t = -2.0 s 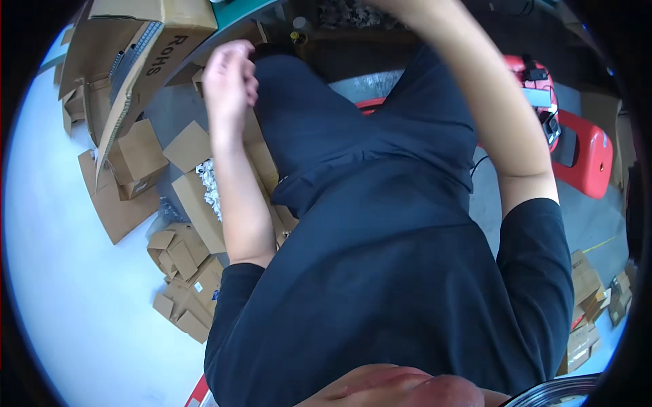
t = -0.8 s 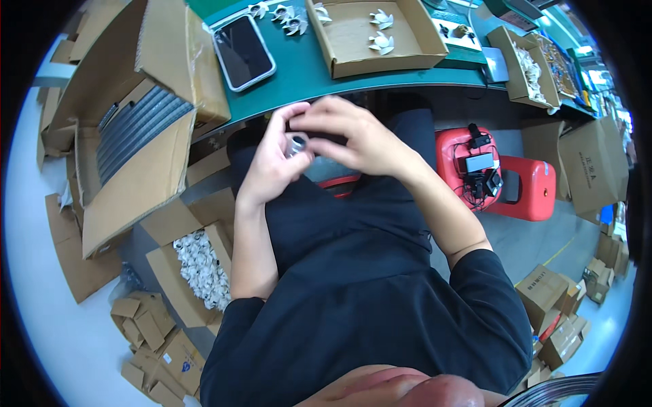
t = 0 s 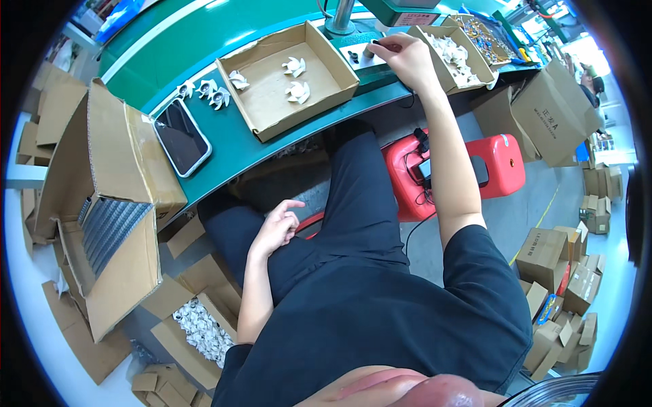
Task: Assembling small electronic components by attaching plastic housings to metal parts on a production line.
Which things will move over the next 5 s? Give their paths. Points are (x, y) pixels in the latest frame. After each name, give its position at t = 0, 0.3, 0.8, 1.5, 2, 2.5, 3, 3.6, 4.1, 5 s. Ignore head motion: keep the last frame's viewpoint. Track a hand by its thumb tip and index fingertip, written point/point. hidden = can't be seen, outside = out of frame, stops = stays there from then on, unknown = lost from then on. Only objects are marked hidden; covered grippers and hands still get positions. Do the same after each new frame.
short stack of metal rings: (271, 214) (265, 220) (259, 227) (263, 224) (262, 220) (264, 217) (285, 214) (308, 199) (297, 196) (299, 206)
white plastic impeller: hidden hidden hidden (381, 42) (381, 44) (387, 35) (402, 42) (253, 90) stops
metal ring: hidden hidden hidden hidden hidden hidden hidden hidden (386, 43) (373, 49)
left hand: (294, 223)/(303, 206) (278, 221)/(285, 208) (264, 217)/(269, 204) (269, 213)/(274, 202) (267, 211)/(273, 200) (264, 203)/(269, 196) (282, 205)/(293, 202) (302, 196)/(313, 186) (290, 193)/(302, 186) (293, 198)/(300, 196)
right hand: (373, 47)/(381, 42) (375, 44)/(383, 41) (441, 51)/(439, 44) (385, 36)/(377, 35) (380, 38)/(380, 40) (395, 26)/(389, 27) (385, 49)/(399, 35) (310, 203)/(297, 190) (386, 52)/(386, 46) (438, 34)/(439, 32)

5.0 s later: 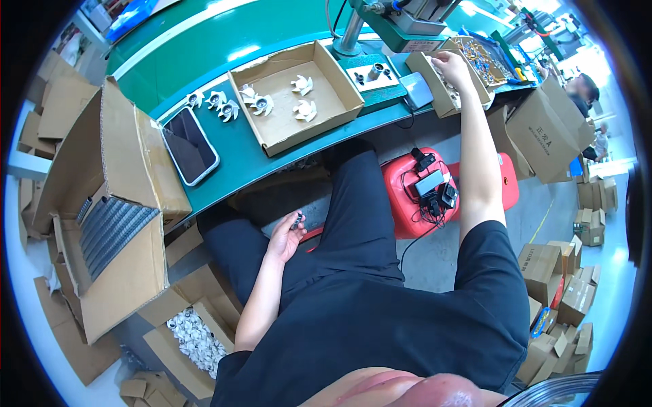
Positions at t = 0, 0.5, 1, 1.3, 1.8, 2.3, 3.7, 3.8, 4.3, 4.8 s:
short stack of metal rings: (297, 221) (302, 220) (301, 220) (300, 221) (304, 218) (297, 219) (317, 194) (319, 195) (312, 205) (302, 214)
white plastic impeller: hidden (438, 64) (394, 62) (387, 67) (388, 65) (390, 60) (312, 89) stops
metal ring: hidden hidden hidden hidden hidden hidden (363, 102) (379, 72) stops
left hand: (293, 213)/(299, 211) (295, 215)/(301, 212) (297, 214)/(302, 211) (295, 214)/(301, 212) (299, 212)/(305, 210) (292, 212)/(298, 211) (308, 198)/(316, 185) (309, 199)/(317, 188) (304, 205)/(310, 196) (294, 214)/(300, 208)
right hand: (437, 56)/(439, 55) (440, 63)/(446, 62) (401, 58)/(390, 54) (393, 58)/(384, 58) (393, 55)/(385, 57) (404, 52)/(399, 52) (353, 133)/(349, 116) (383, 74)/(387, 63) (430, 63)/(434, 58) (443, 57)/(443, 53)

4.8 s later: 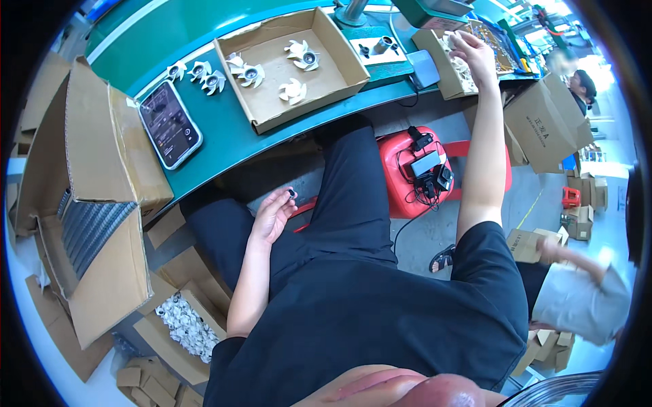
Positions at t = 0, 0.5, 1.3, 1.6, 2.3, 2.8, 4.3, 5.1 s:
short stack of metal rings: (292, 193) (294, 193) (290, 192) (293, 192) (304, 183) (304, 200) stops
white plastic impeller: (452, 43) (393, 40) (391, 34) (411, 32) (268, 62) stops
white plastic impeller: hidden hidden hidden hidden hidden hidden (446, 38) (392, 39)
left hand: (284, 194)/(290, 187) (287, 192)/(292, 187) (285, 190)/(288, 185) (285, 191)/(287, 187) (298, 187)/(305, 172) (297, 204)/(304, 195) (299, 196)/(303, 193) (302, 197)/(306, 193)
right hand: (453, 38)/(451, 33) (395, 33)/(388, 34) (409, 33)/(403, 30) (400, 40)/(409, 25) (317, 185)/(307, 170) (387, 42)/(394, 36) (455, 28)/(445, 24) (390, 31)/(386, 33)

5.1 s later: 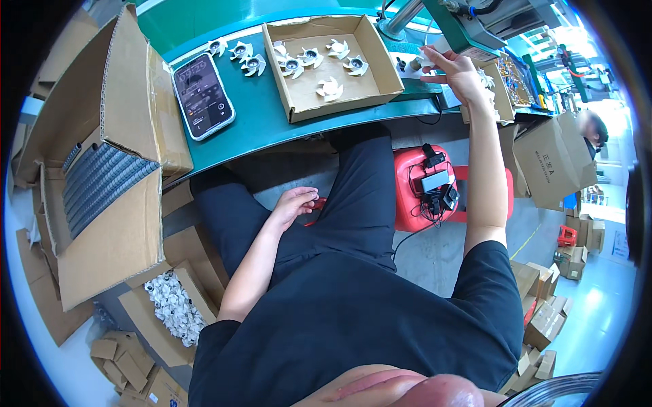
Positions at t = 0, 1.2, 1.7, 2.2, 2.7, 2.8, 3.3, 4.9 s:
short stack of metal rings: (315, 196) (304, 192) (325, 187) (311, 192) (312, 190) (311, 190) (316, 187) hidden
white plastic impeller: (427, 59) (424, 70) (301, 86) stops
white plastic impeller: hidden hidden hidden hidden hidden hidden (477, 80) (436, 59)
left hand: (313, 194)/(317, 192) (302, 185)/(304, 188) (316, 184)/(324, 181) (306, 188)/(314, 190) (307, 184)/(312, 188) (306, 186)/(312, 189) (311, 183)/(316, 185) (317, 183)/(321, 186)
right hand: (427, 52)/(421, 53) (418, 75)/(432, 60) (328, 195)/(322, 179) (429, 69)/(434, 61) (477, 59)/(475, 53) (482, 70)/(481, 63) (469, 78)/(471, 72) (451, 65)/(449, 68)

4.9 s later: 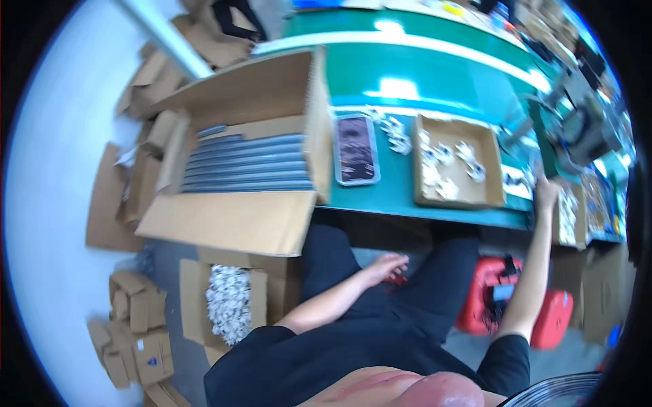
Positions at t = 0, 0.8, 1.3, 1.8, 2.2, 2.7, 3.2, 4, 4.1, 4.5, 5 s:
white plastic impeller: (536, 171) (485, 156) (442, 142) stops
metal ring: hidden hidden (432, 248) (520, 175) stops
white plastic impeller: hidden hidden hidden hidden hidden hidden hidden hidden hidden (568, 189) (533, 180)
left hand: (409, 259)/(410, 263) (398, 250)/(402, 256) (416, 244)/(430, 253) (374, 251)/(385, 258) (375, 244)/(383, 249) stops
right hand: (546, 179)/(544, 182) (491, 179)/(502, 160) (435, 253)/(440, 235) (513, 175)/(522, 173) (511, 176)/(515, 172) (519, 178)/(520, 169) (527, 173)/(522, 172) (555, 185)/(556, 179) (551, 186)/(553, 178) (565, 189)/(567, 185) (540, 178)/(536, 170)

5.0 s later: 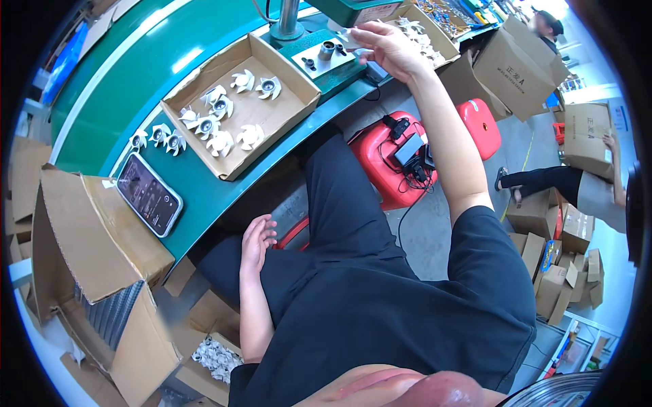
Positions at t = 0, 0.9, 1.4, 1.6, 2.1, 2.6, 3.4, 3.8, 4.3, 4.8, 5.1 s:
white plastic impeller: (352, 39) (344, 41) (344, 41) (345, 39) (345, 36) (247, 62) stops
long stack of metal rings: hidden hidden hidden hidden hidden hidden hidden (69, 301) (63, 363) (334, 277) (334, 260)
right hand: (356, 32)/(347, 27) (345, 33)/(341, 34) (355, 30)/(345, 31) (353, 20)/(352, 24) (343, 37)/(336, 25) (279, 78)/(277, 46) (314, 180)/(313, 177) (307, 179)/(306, 177) (287, 201)/(284, 202) (321, 246)/(303, 245) (330, 236)/(313, 229)

